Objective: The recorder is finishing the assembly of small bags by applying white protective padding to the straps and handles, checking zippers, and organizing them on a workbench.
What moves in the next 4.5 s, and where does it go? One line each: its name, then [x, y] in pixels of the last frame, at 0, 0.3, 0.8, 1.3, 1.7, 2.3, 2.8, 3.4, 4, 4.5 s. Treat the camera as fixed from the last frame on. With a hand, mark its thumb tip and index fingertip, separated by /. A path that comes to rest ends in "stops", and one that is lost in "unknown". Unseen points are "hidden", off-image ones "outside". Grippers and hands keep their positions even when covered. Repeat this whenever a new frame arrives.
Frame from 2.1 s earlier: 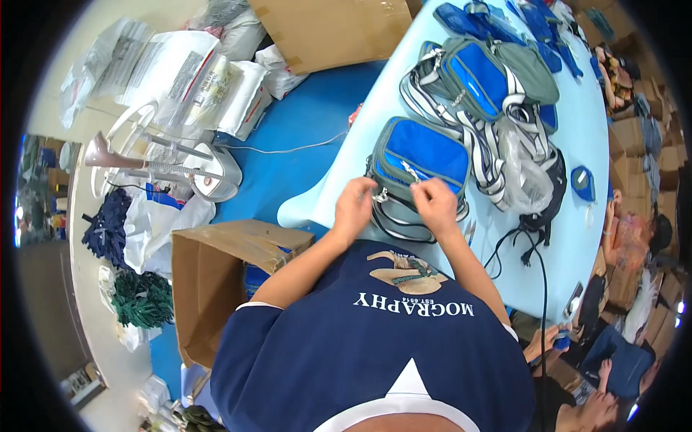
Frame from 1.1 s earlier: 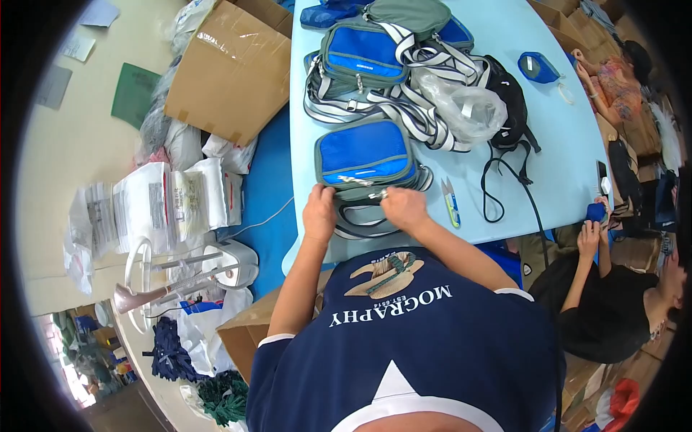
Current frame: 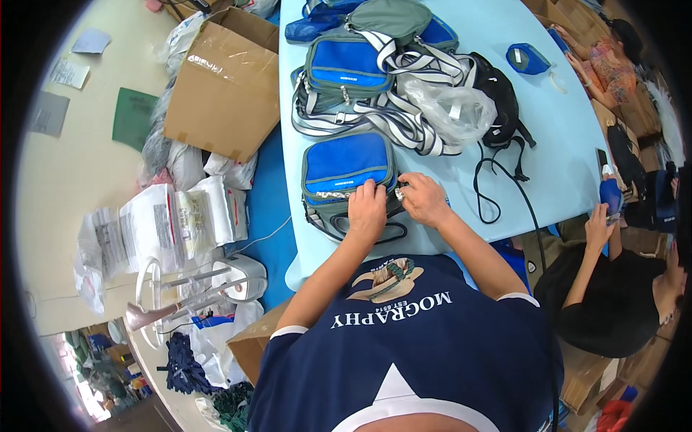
left hand: [386, 199]/[385, 190] [383, 206]/[384, 200] [367, 193]/[372, 205] [343, 207]/[342, 202] [326, 207]/[324, 195] [371, 196]/[368, 183] [328, 208]/[326, 206] [387, 184]/[383, 177] [326, 199]/[325, 197] [318, 220]/[318, 220]
right hand: [407, 196]/[407, 192] [412, 174]/[415, 174] [389, 176]/[403, 188] [378, 189]/[388, 183] [353, 202]/[358, 197] [400, 179]/[401, 179] [422, 153]/[422, 153] [403, 165]/[404, 174] [407, 174]/[406, 175] [373, 240]/[374, 220]

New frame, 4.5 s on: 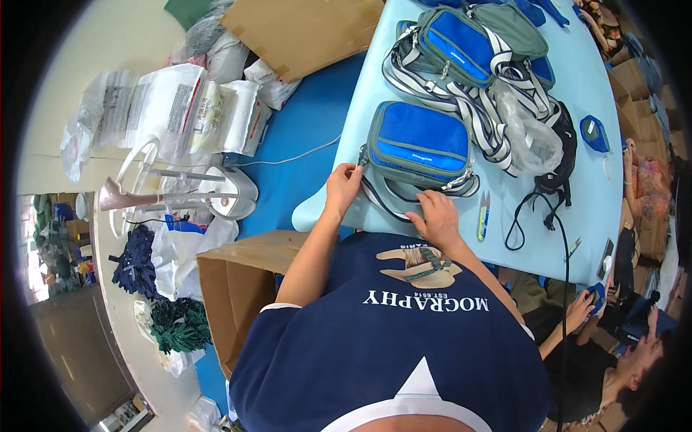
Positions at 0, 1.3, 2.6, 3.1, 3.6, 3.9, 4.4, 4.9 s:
left hand: [361, 168]/[358, 168] [369, 161]/[376, 166] [396, 225]/[414, 210] [433, 217]/[439, 202] [419, 209]/[421, 196] [403, 198]/[398, 187] [383, 196]/[377, 188] [400, 194]/[411, 186]
right hand: [412, 213]/[422, 195] [403, 202]/[404, 193] [455, 205]/[451, 195] [436, 195]/[439, 187] [438, 206]/[440, 191] [449, 199]/[448, 193] [453, 196]/[448, 183] [455, 202]/[449, 188]

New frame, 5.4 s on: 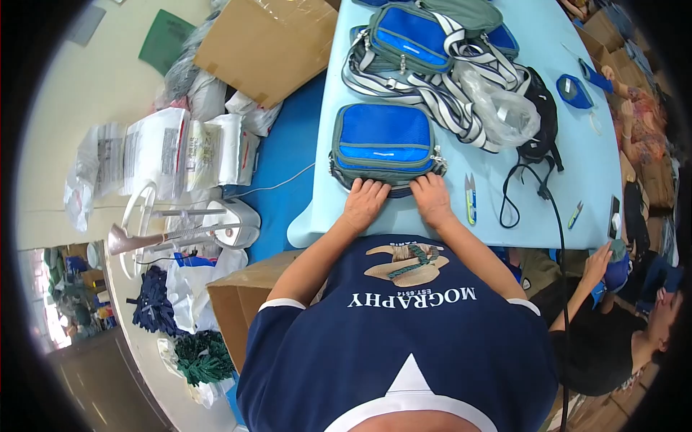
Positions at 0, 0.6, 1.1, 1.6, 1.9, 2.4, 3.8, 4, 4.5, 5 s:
blue and gray shoulder bag with striped strap: [384, 141] [377, 144] [370, 154] [375, 149] [385, 129] stops
white protective padding strip: hidden hidden hidden hidden hidden hidden [424, 185] [432, 180] [419, 203] [416, 224]
left hand: [383, 197]/[387, 185] [370, 198]/[369, 187] [348, 107]/[335, 84] [353, 122]/[368, 88] [356, 108]/[367, 80] [398, 191]/[393, 176] [399, 181]/[399, 170] [409, 187]/[414, 186] [408, 186]/[411, 191] [391, 186]/[390, 171]
right hand: [417, 196]/[415, 185] [413, 196]/[412, 187] [431, 84]/[427, 99] [381, 104]/[380, 116] [385, 107]/[399, 92] [490, 104]/[489, 105] [435, 200]/[435, 200] [438, 196]/[435, 194] [421, 200]/[416, 203] [413, 215]/[415, 220]

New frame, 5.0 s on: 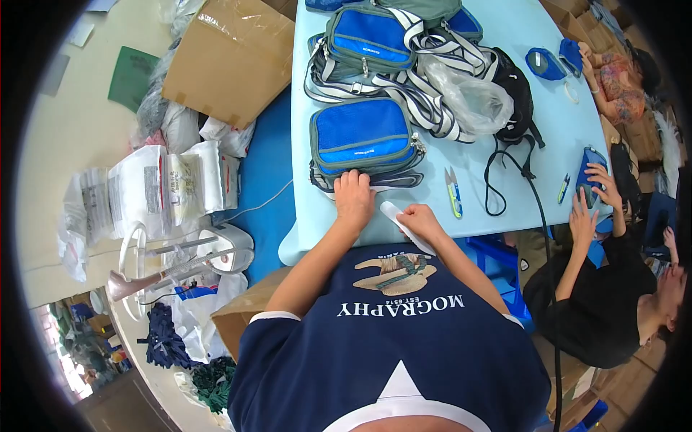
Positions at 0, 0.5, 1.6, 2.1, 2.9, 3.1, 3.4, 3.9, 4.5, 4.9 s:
white protective padding strip: [404, 225] [398, 222] [387, 206] [386, 210] [387, 214] [386, 216] [386, 217] [384, 218] [378, 209] [372, 198]
left hand: [374, 191]/[370, 177] [378, 196]/[373, 185] [378, 178]/[375, 176] [380, 195]/[381, 186] [381, 215]/[385, 213] [380, 218]/[381, 217] [377, 222]/[378, 220] [378, 221]/[383, 218] [368, 229]/[383, 215] [362, 188]/[364, 178]
right hand: [400, 216]/[403, 220] [392, 215]/[394, 221] [387, 210]/[386, 215] [389, 222]/[394, 232] [393, 221]/[396, 221] [390, 228]/[392, 227] [388, 229]/[392, 225] [392, 232]/[392, 229] [392, 229]/[387, 225] [388, 212]/[383, 209]

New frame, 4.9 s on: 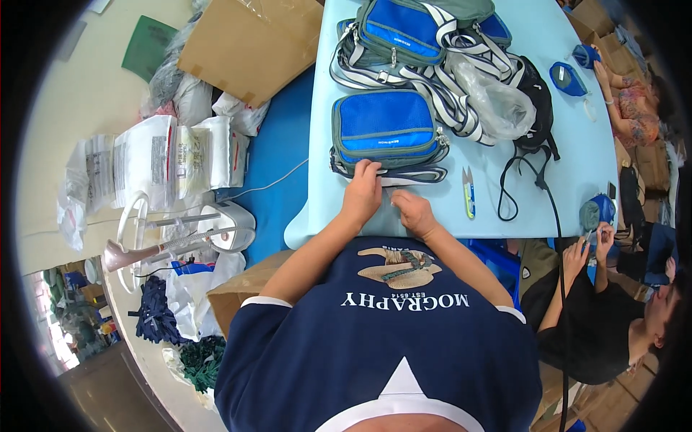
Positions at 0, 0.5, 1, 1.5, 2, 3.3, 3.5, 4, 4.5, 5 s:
white protective padding strip: [387, 189] [396, 170] [393, 172] [392, 174] [393, 172] [392, 175] [396, 175] stops
left hand: [379, 178]/[382, 168] [396, 164]/[397, 160] [394, 169]/[395, 168] [392, 172]/[392, 169] [397, 172]/[393, 170] [388, 174]/[393, 172] [388, 182]/[391, 178] [397, 169]/[395, 167] [388, 176]/[393, 169] [393, 188]/[395, 181]
right hand: [401, 206]/[397, 202] [400, 174]/[399, 175] [396, 171]/[396, 174] [395, 175]/[392, 174] [397, 171]/[400, 163] [399, 173]/[399, 175] [399, 170]/[399, 173] [400, 170]/[401, 174] stops

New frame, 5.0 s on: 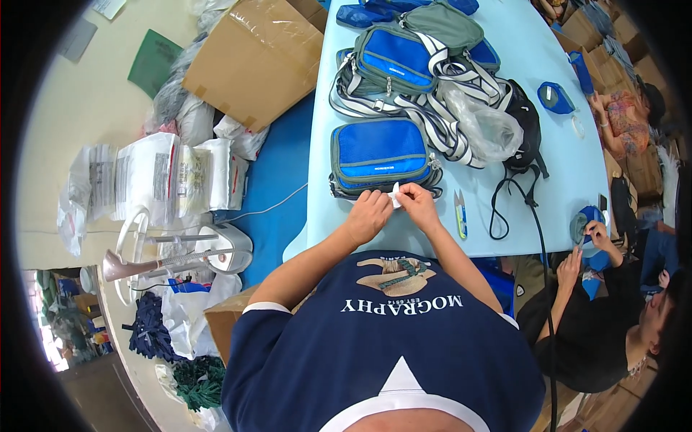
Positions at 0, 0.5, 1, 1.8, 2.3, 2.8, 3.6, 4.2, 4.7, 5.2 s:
white protective padding strip: [395, 197] [391, 195] [391, 192] [394, 179] [384, 184] [386, 189] [384, 198] [381, 192] [379, 189] [382, 182]
left hand: [388, 210]/[390, 204] [396, 185]/[394, 185] [386, 192]/[389, 186] [398, 188]/[391, 186] [380, 188]/[381, 187] [380, 211]/[383, 200] [390, 195]/[391, 191] [387, 205]/[380, 191] [387, 206]/[382, 191] [389, 199]/[383, 180]
right hand: [398, 193]/[399, 195] [395, 196]/[397, 195] [395, 194]/[396, 193] [397, 194]/[396, 190] [387, 193]/[388, 192] [387, 193]/[391, 194] [387, 199]/[385, 193] [389, 198]/[390, 192] [390, 193]/[389, 189] [400, 187]/[400, 176]

